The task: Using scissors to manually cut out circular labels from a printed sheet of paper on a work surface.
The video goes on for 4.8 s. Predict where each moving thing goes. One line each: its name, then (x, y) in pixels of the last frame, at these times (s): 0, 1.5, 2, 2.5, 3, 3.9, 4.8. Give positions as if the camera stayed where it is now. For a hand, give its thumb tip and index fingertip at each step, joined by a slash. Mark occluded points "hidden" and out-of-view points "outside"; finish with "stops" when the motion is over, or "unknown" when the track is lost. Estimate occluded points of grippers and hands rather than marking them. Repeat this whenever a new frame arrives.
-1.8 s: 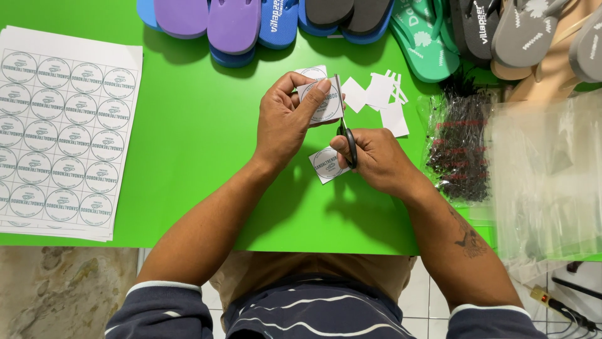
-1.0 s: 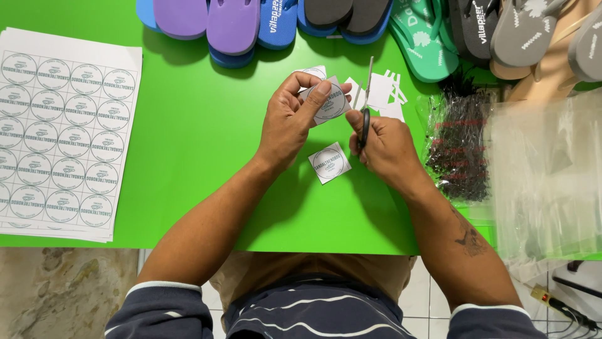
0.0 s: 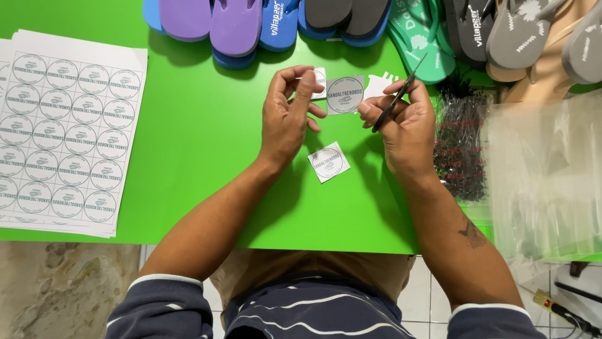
black-handled scissors: (399, 94) (388, 93) (387, 94) (392, 90) (395, 95) (387, 88) (375, 95)
square paper label with round logo: (345, 94) (313, 82) stops
square paper label with round logo: (328, 162) (328, 162) (328, 162) (329, 159) (332, 134) (340, 103) (334, 113)
left hand: (308, 75)/(310, 71) (329, 111)/(315, 49) (329, 97)/(320, 67) (335, 174)/(323, 143) (346, 141)/(338, 108) (321, 93)/(328, 107) (339, 116)/(333, 121)
right hand: (362, 103)/(388, 91) (362, 105)/(384, 88) (360, 101)/(382, 91) (364, 99)/(388, 89) (368, 94)/(379, 90) (359, 101)/(381, 91) (348, 109)/(373, 96)

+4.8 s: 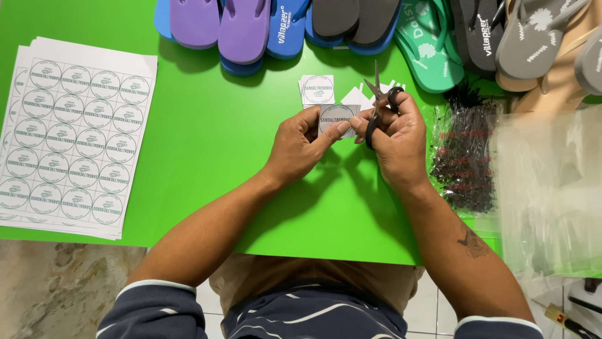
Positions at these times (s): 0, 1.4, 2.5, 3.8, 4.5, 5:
black-handled scissors: (380, 104) (343, 141) (340, 143) stops
square paper label with round logo: (339, 121) (307, 93) (313, 101) stops
left hand: (343, 124)/(337, 129) (319, 94)/(315, 100) (325, 104)/(319, 109) stops
right hand: (352, 117)/(377, 105) (337, 146)/(336, 180) (332, 149)/(336, 184) stops

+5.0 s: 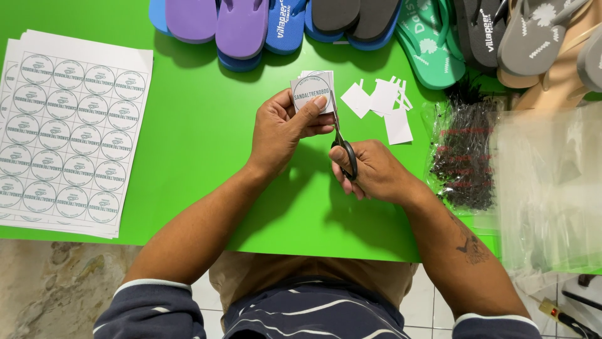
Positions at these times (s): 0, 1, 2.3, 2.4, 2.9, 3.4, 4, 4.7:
square paper label with round logo: (311, 95) (312, 107) (311, 106) (311, 105) (310, 106) (316, 112) stops

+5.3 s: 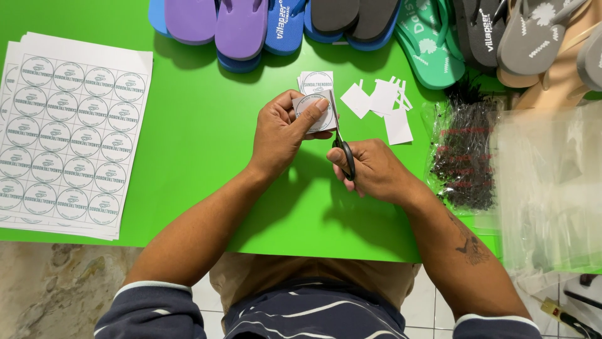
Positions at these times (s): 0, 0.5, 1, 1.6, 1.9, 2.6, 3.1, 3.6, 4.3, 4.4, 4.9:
black-handled scissors: (339, 137) (339, 137) (340, 138) (340, 137) (341, 136) (342, 134) (396, 97) (403, 104) (400, 105) (405, 105) (398, 97)
square paper label with round logo: (314, 112) (313, 113) (318, 120) (317, 120) (317, 119) (317, 118) (309, 97) (317, 82) stops
left hand: (323, 101)/(315, 109) (321, 97)/(317, 102) (328, 104)/(322, 108) (327, 103)/(322, 107) (329, 103)/(322, 107) (328, 102)/(322, 104) (314, 83)/(308, 88) (315, 73)/(308, 61) (317, 105)/(316, 64) (316, 104)/(317, 63) (322, 106)/(310, 74)
right hand: (328, 148)/(340, 180) (326, 148)/(340, 180) (329, 147)/(339, 179) (329, 147)/(341, 178) (328, 146)/(342, 179) (328, 144)/(342, 177) (389, 93)/(365, 130) (366, 105)/(365, 112) (365, 104)/(358, 111) (372, 102)/(362, 109) (365, 102)/(353, 105)

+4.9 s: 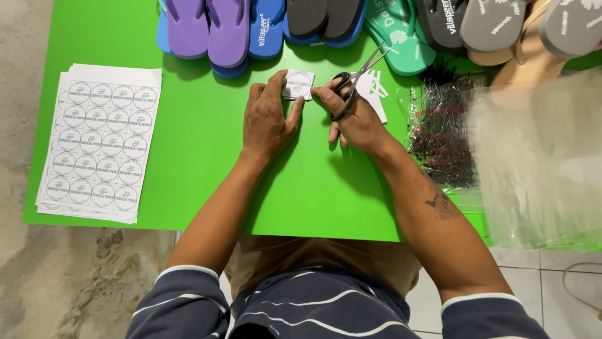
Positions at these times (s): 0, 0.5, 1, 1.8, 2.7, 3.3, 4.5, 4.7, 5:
black-handled scissors: (355, 82) (355, 81) (355, 80) (355, 80) (358, 78) (356, 80) (355, 76) (339, 76) (334, 90)
left hand: (300, 100)/(285, 72) (306, 96)/(286, 65) (309, 93)/(290, 61) (307, 91)/(288, 55) (301, 94)/(280, 58) (299, 97)/(279, 64) (306, 93)/(284, 62) (305, 94)/(283, 64) (304, 97)/(292, 71)
right hand: (321, 88)/(320, 95) (323, 84)/(321, 91) (322, 85)/(322, 93) (320, 84)/(321, 90) (327, 82)/(324, 87) (324, 83)/(323, 88) (324, 80)/(320, 87) (311, 78)/(309, 87) (311, 96)/(328, 114)

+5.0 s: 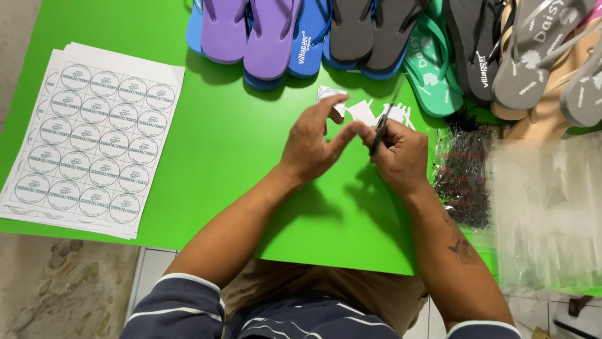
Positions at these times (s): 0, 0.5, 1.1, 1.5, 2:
black-handled scissors: (383, 122) (337, 128) (372, 122) (399, 125) (397, 118)
left hand: (361, 127)/(345, 97) (350, 116)/(350, 142) (355, 128)/(353, 151) (355, 128)/(357, 125) (357, 127)/(360, 122)
right hand: (359, 125)/(370, 145) (346, 149)/(351, 143) (365, 138)/(382, 146) (390, 141)/(405, 154) (377, 131)/(391, 139)

